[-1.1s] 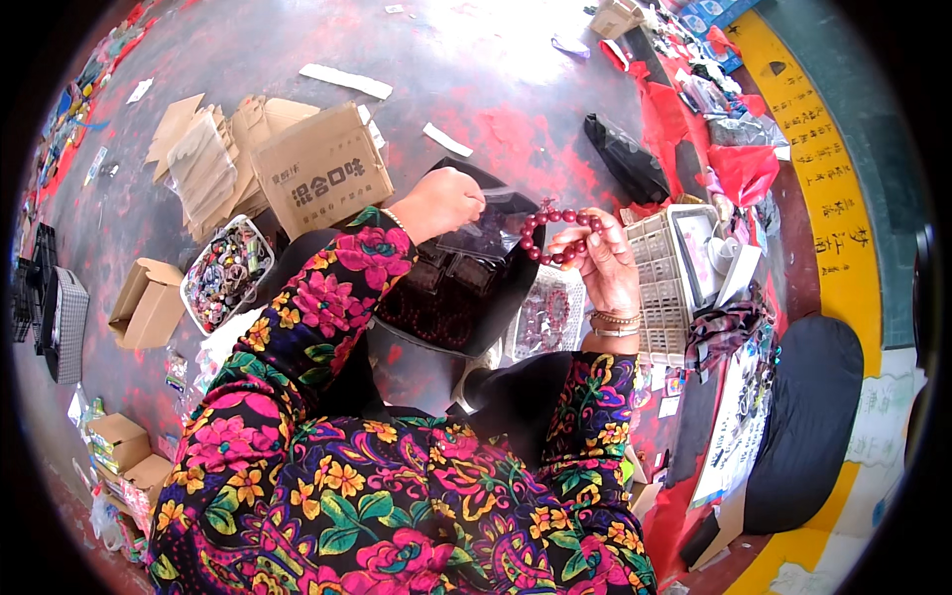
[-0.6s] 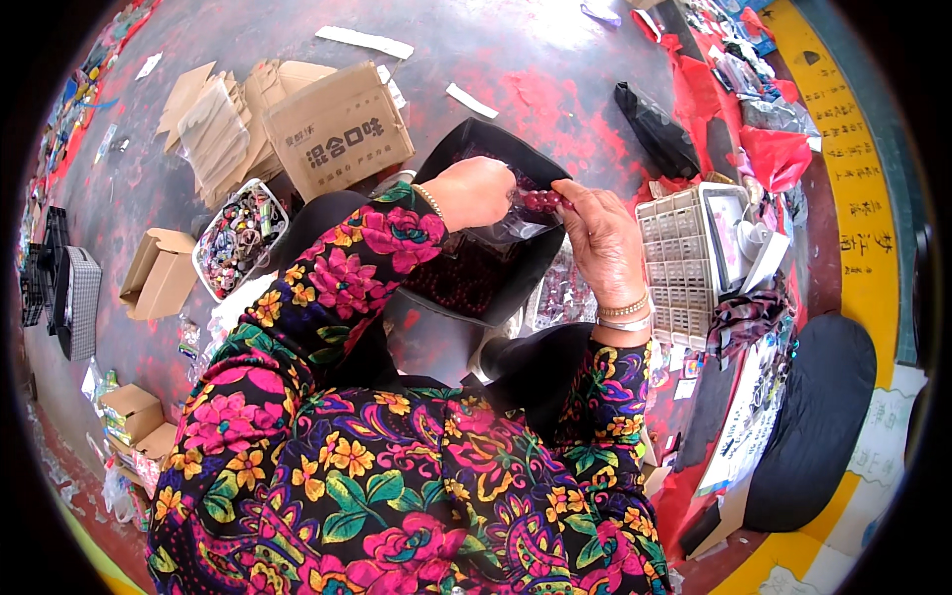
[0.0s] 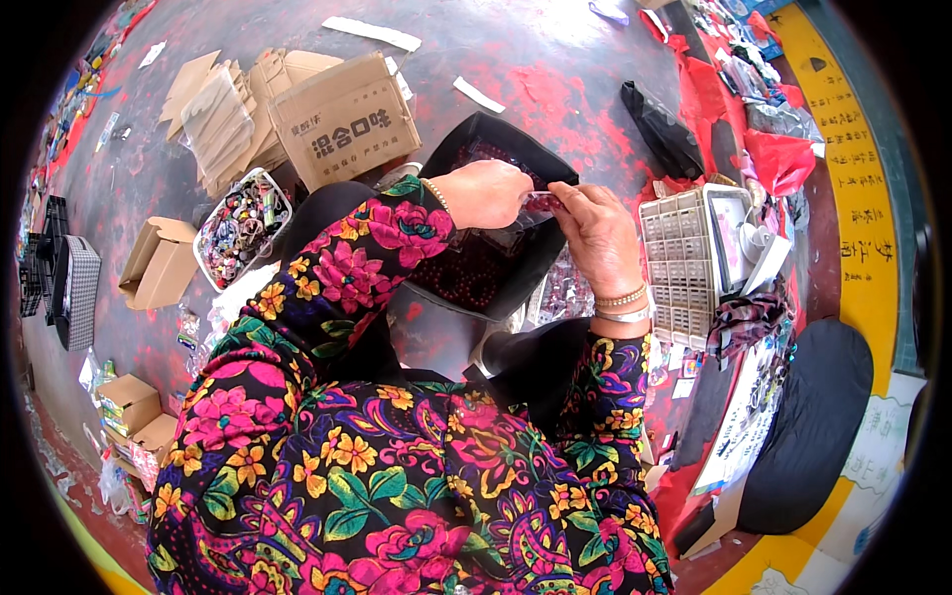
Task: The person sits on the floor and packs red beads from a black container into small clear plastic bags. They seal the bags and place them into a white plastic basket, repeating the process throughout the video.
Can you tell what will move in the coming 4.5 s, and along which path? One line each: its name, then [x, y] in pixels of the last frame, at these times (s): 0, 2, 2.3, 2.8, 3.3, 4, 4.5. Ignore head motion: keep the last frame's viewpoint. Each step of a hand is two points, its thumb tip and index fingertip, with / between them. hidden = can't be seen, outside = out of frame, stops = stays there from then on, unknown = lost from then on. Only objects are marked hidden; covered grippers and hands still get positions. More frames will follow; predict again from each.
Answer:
red bead bracelet: [541, 204] [541, 215] [541, 218] [537, 214] [518, 230] [514, 228] [516, 222]
small clear plastic bag: [521, 220] [555, 190] [556, 188] [543, 196] [524, 218] stops
left hand: [520, 198]/[518, 197] [553, 155]/[566, 157] [550, 152]/[570, 166] [544, 138]/[560, 139] [552, 172]/[559, 169] [551, 193]/[560, 184] [549, 191]/[562, 187]
right hand: [563, 208]/[561, 190] [610, 178]/[592, 170] [619, 182]/[602, 176] [619, 178]/[604, 174] [567, 180]/[568, 165] [566, 185]/[569, 178] [579, 185]/[581, 183]

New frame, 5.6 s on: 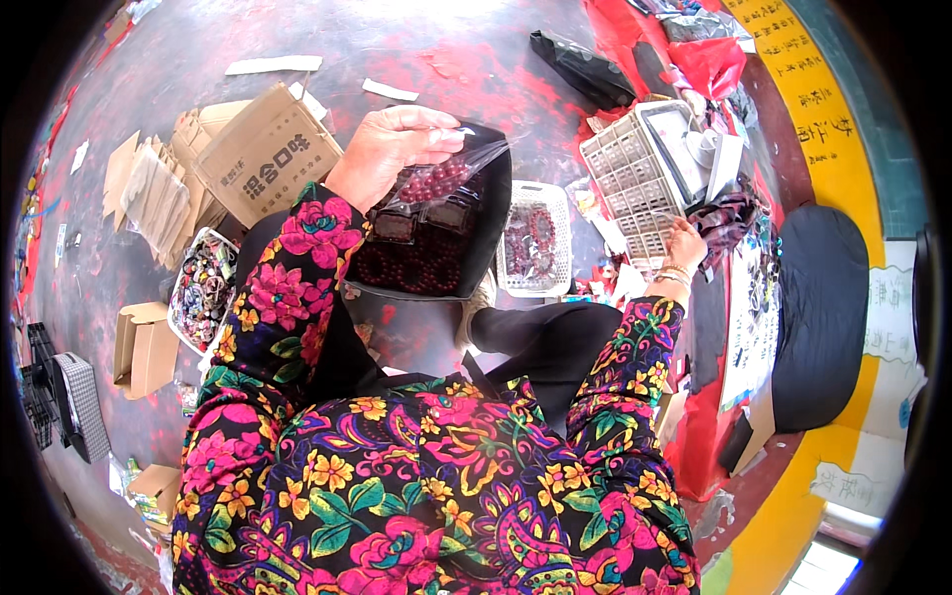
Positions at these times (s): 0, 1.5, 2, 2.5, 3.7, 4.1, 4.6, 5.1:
red bead bracelet: [433, 180] [439, 184] [434, 184] [451, 198] [457, 199] [451, 187] [445, 177] [446, 198]
small clear plastic bag: [449, 171] [457, 177] [449, 175] [456, 185] [460, 184] [455, 178] [453, 169] [450, 193]
left hand: [436, 129]/[450, 125] [450, 141]/[463, 138] [439, 137]/[454, 131] [426, 123]/[448, 115] [425, 125]/[451, 124] [420, 121]/[436, 131] [431, 125]/[439, 103] [457, 164]/[468, 145]
right hand: [673, 222]/[671, 214] [689, 220]/[691, 218] [602, 161]/[590, 138] [508, 154]/[499, 148] [538, 151]/[526, 151] [539, 150]/[526, 159] [554, 139]/[538, 143] [475, 175]/[481, 170]

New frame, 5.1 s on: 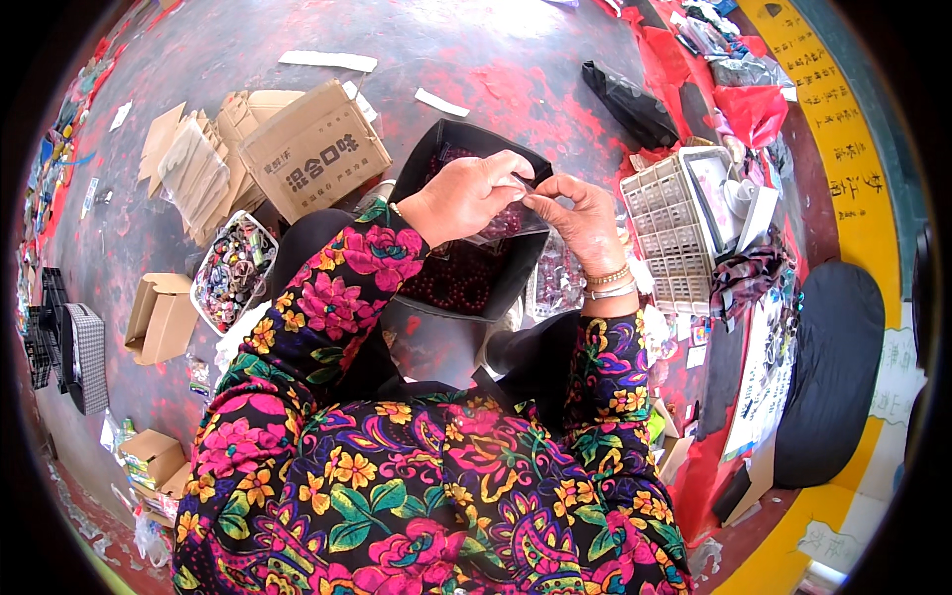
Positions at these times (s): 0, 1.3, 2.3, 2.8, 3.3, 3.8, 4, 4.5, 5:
red bead bracelet: [498, 222] [500, 200] [523, 204] [518, 226] [531, 215] [539, 205] [529, 174] [532, 153] [533, 152]
small clear plastic bag: [503, 217] [513, 194] [526, 194] [518, 222] [532, 201] [553, 184] [537, 158] [533, 143] [537, 145]
left hand: [514, 190]/[527, 172] [501, 150]/[513, 158] [512, 157]/[517, 138] [513, 204]/[512, 198] [492, 159]/[500, 163] [527, 206]/[545, 196] [510, 164]/[532, 170] [492, 149]/[517, 147] [492, 152]/[512, 155]
right hand: [529, 203]/[535, 199] [583, 196]/[579, 188] [577, 185]/[573, 178] [540, 203]/[537, 200] [590, 180]/[578, 176] [631, 165]/[615, 161] [611, 158]/[585, 147] [576, 169]/[561, 166] [574, 172]/[563, 167]

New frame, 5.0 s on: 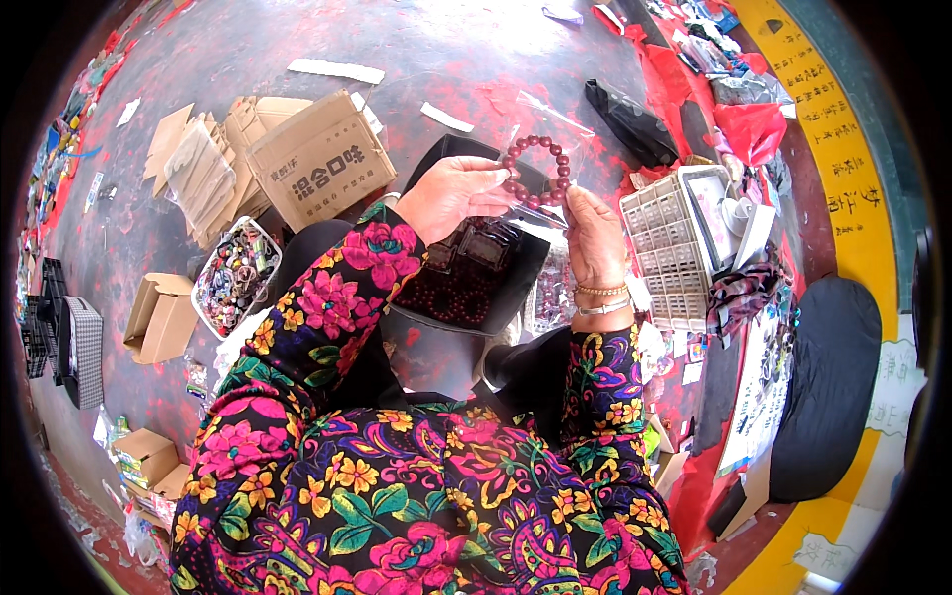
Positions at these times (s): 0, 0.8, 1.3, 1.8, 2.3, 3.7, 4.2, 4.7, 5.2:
left hand: [497, 169]/[515, 172] [506, 178]/[520, 173] [509, 175]/[522, 179] [514, 193]/[516, 201] [509, 173]/[521, 180] [514, 190]/[521, 192] [516, 196]/[522, 196] [508, 174]/[520, 183] [504, 168]/[515, 178]
right hand: [574, 190]/[564, 185] [552, 199]/[542, 190] [537, 206]/[533, 201] [533, 206]/[530, 202] [533, 207]/[529, 203] [543, 203]/[540, 200] [539, 209]/[538, 205] [539, 211]/[541, 205] [561, 197]/[554, 188]

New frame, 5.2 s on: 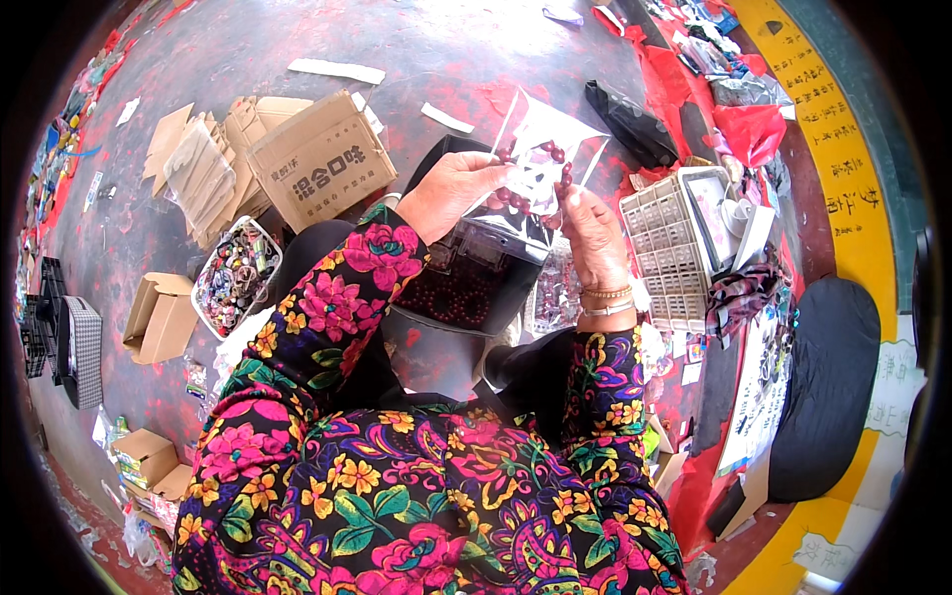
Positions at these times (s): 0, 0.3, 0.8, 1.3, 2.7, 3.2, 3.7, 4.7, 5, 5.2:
red bead bracelet: [531, 181] [533, 188] [530, 195] [526, 217] [514, 236] [526, 231] [521, 243] [528, 229] stops
small clear plastic bag: [535, 174] [537, 184] [534, 188] [534, 204] [518, 219] [526, 221] [522, 238] [528, 219] [544, 211] [548, 208]
left hand: [508, 169]/[519, 179] [517, 182]/[526, 186] [515, 175]/[525, 178] [522, 185]/[532, 194] [511, 159]/[525, 180] [512, 163]/[526, 171] [523, 217]/[523, 211] [506, 180]/[516, 187] [522, 217]/[537, 201] [524, 222]/[533, 220]
right hand: [565, 198]/[557, 190] [565, 198]/[562, 193] [568, 194]/[562, 187] [563, 194]/[559, 188] [582, 183]/[563, 182] [587, 187]/[571, 186] [536, 212]/[539, 209] [589, 200]/[585, 197] [616, 190]/[603, 189] [621, 188]/[609, 183]

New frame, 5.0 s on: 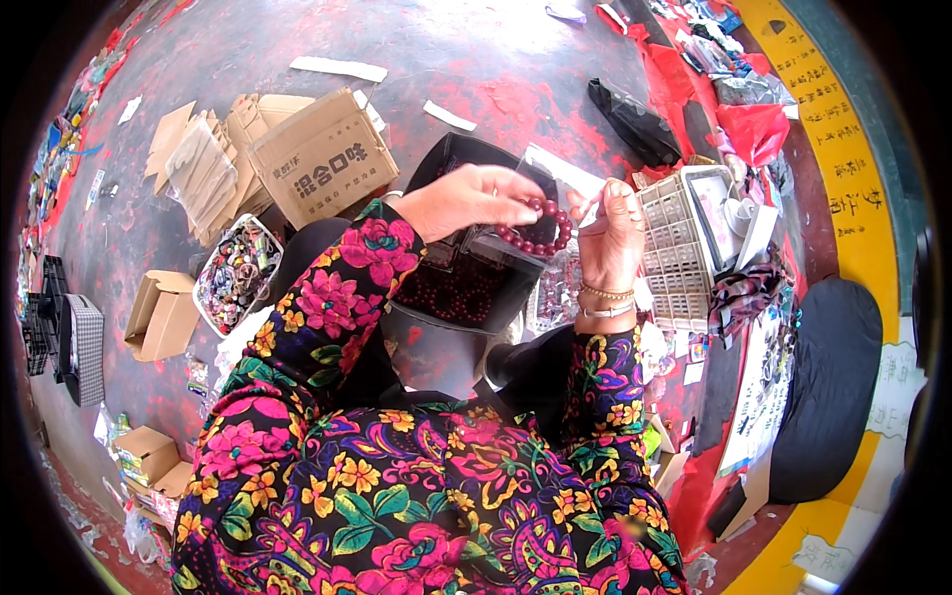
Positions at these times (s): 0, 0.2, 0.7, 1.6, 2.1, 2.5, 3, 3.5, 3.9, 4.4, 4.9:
red bead bracelet: [534, 226] [534, 225] [506, 140] [582, 310] [569, 278] [569, 278] hidden hidden hidden hidden hidden
small clear plastic bag: [546, 210] [549, 206] [502, 136] [583, 309] [569, 278] [569, 278] hidden hidden hidden hidden hidden
left hand: [524, 215]/[539, 198] [526, 220]/[535, 218] [484, 142]/[502, 140] [481, 167]/[502, 177] [490, 175]/[505, 180] [442, 116]/[450, 135] [205, 224]/[223, 217] [262, 348]/[254, 343] [297, 319]/[278, 295] [305, 310]/[297, 295] [295, 306]/[294, 297]
right hand: [619, 189]/[605, 187] [624, 187]/[612, 181] [550, 186]/[539, 177] [590, 327]/[590, 327] [575, 332]/[571, 336] [636, 233]/[631, 228] [485, 244]/[480, 241] [493, 238]/[488, 236] [496, 246]/[492, 241] [492, 253]/[490, 248] [489, 260]/[488, 254]

